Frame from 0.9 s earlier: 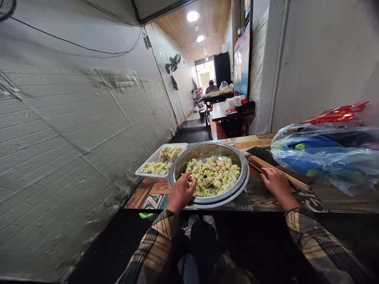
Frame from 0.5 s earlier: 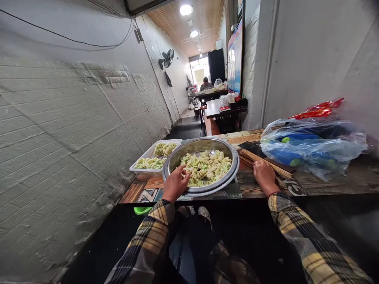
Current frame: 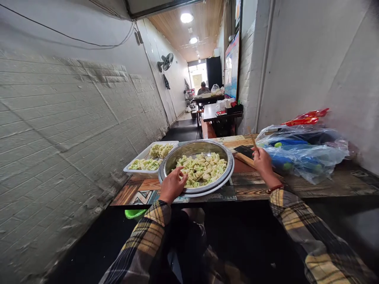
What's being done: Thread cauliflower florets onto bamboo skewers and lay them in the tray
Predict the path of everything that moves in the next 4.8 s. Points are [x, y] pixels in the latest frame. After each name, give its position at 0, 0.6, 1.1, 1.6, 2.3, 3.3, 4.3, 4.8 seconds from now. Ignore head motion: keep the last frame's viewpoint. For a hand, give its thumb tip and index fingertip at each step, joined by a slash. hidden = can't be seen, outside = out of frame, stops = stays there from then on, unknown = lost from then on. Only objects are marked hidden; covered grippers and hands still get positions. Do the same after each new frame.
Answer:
small bunch of bamboo skewers: [255, 146] [217, 140] [212, 144] [216, 139] hidden hidden hidden [242, 172]
single bamboo skewer: hidden hidden hidden hidden [213, 152] hidden [217, 175] [218, 179]
left hand: [186, 175]/[184, 169] [192, 173]/[192, 168] [192, 177]/[192, 172] [207, 159]/[207, 164] [209, 159]/[209, 164] [199, 167]/[199, 169] [190, 153]/[192, 153] [195, 159]/[197, 160]
right hand: [253, 150]/[251, 151] [216, 135]/[216, 138] [211, 137]/[213, 142] [212, 138]/[213, 142] unknown

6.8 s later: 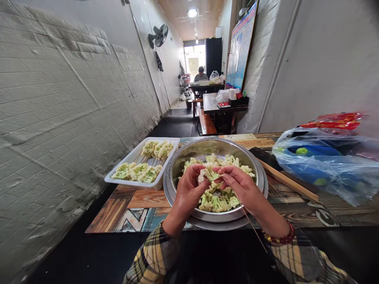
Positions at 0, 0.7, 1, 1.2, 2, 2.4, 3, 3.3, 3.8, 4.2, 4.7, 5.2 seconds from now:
single bamboo skewer: [243, 208] [240, 220] [240, 221] [241, 220] [242, 219] [241, 218] [244, 219] [244, 218] [245, 216] [242, 219] stops
large cauliflower floret with green stem: [207, 175] [198, 174] [198, 174] [198, 175] [198, 174] [200, 176] [204, 178] [204, 178] [204, 179] [201, 174] stops
left hand: [210, 179]/[204, 169] [204, 175]/[197, 167] [205, 175]/[196, 168] [206, 175]/[197, 169] [204, 176]/[198, 169] [205, 178]/[201, 171] [209, 178]/[204, 173] [210, 179]/[205, 173] [203, 174]/[196, 162] [203, 175]/[206, 164] [200, 173]/[200, 164] [202, 174]/[202, 167]
right hand: [224, 175]/[218, 174] [219, 193]/[207, 178] [220, 192]/[209, 178] [221, 192]/[209, 178] [222, 192]/[208, 178] [221, 191]/[209, 178] [222, 188]/[211, 177] [222, 187]/[212, 177] [225, 185]/[217, 177] [222, 189]/[215, 181] stops

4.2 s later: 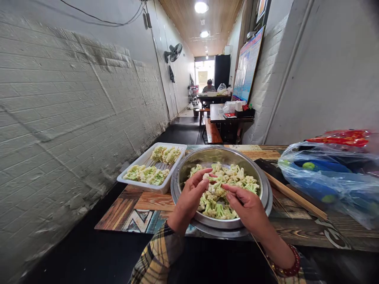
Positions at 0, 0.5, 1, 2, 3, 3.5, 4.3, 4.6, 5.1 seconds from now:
large cauliflower floret with green stem: [208, 178] [205, 177] [206, 178] [211, 182] [202, 183] [205, 184] [209, 186] [210, 186] [215, 180]
left hand: [210, 180]/[213, 169] [208, 178]/[208, 170] [210, 179]/[209, 173] [217, 188]/[216, 174] [208, 183]/[208, 181] unknown

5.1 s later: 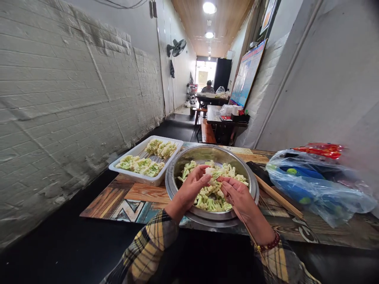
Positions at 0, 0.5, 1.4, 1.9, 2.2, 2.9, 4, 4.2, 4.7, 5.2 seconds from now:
single bamboo skewer: [239, 215] [222, 218] [245, 212] [252, 206] [252, 207] [244, 213] [240, 218] stops
large cauliflower floret with green stem: [212, 174] [199, 176] [225, 172] [232, 171] [230, 174] [218, 186] stops
small cauliflower floret: hidden hidden hidden hidden hidden [215, 171] [208, 175] stops
left hand: [211, 176]/[212, 169] [205, 179]/[205, 176] [207, 168]/[208, 165] [214, 179]/[214, 181] [217, 183]/[215, 183] [217, 166]/[214, 165] [211, 171]/[210, 172] [209, 171]/[208, 171] [210, 171]/[209, 173] [214, 173]/[213, 175]
right hand: [221, 182]/[217, 182] [211, 191]/[207, 187] [231, 179]/[227, 184] [241, 176]/[234, 180] [241, 178]/[233, 183] [229, 188]/[230, 201] [223, 192]/[227, 204] stops

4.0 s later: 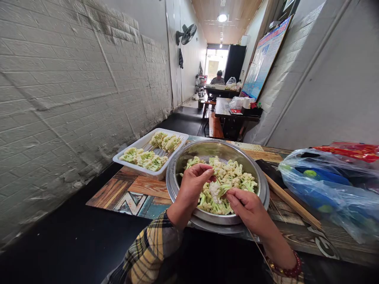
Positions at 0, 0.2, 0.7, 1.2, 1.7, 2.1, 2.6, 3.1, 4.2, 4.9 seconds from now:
small cauliflower floret: [212, 174] [211, 173] [212, 173] [213, 174] [213, 174] [214, 174] [217, 176] [221, 172] [221, 179] [219, 179]
left hand: [215, 170]/[214, 171] [213, 169]/[212, 169] [214, 170]/[213, 171] [219, 172]/[217, 174] [217, 172]/[214, 172] [217, 174]/[215, 176] [220, 176]/[219, 180] [215, 167]/[220, 169] [223, 177]/[220, 180] [220, 175]/[218, 182]
right hand: [228, 195]/[232, 209] [228, 195]/[233, 208] [228, 195]/[233, 209] [229, 194]/[234, 208] [229, 194]/[233, 207] [230, 194]/[233, 208] [231, 194]/[235, 208] [231, 192]/[228, 201] [228, 192]/[220, 192] [227, 194]/[219, 192]

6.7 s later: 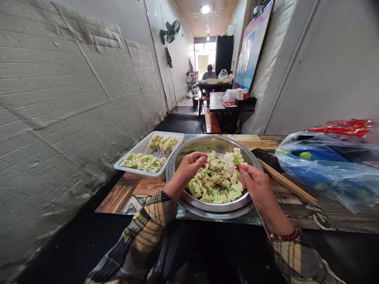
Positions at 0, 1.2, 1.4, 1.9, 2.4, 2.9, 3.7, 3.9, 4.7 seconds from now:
single bamboo skewer: [251, 197] [254, 202] [252, 202] [243, 203] stops
large cauliflower floret with green stem: [230, 162] [230, 164] [229, 165] [216, 177] stops
small cauliflower floret: [237, 156] [237, 157] [236, 158] [220, 171] stops
left hand: [206, 158]/[208, 159] [206, 164]/[204, 163] [203, 161]/[204, 154] [204, 161]/[204, 156] [202, 162]/[203, 157] [206, 166]/[204, 160] stops
right hand: [238, 169]/[233, 170] [241, 173]/[234, 173] [240, 174]/[233, 173] [227, 183]/[222, 186] [227, 183]/[220, 185] [227, 182]/[221, 185] stops

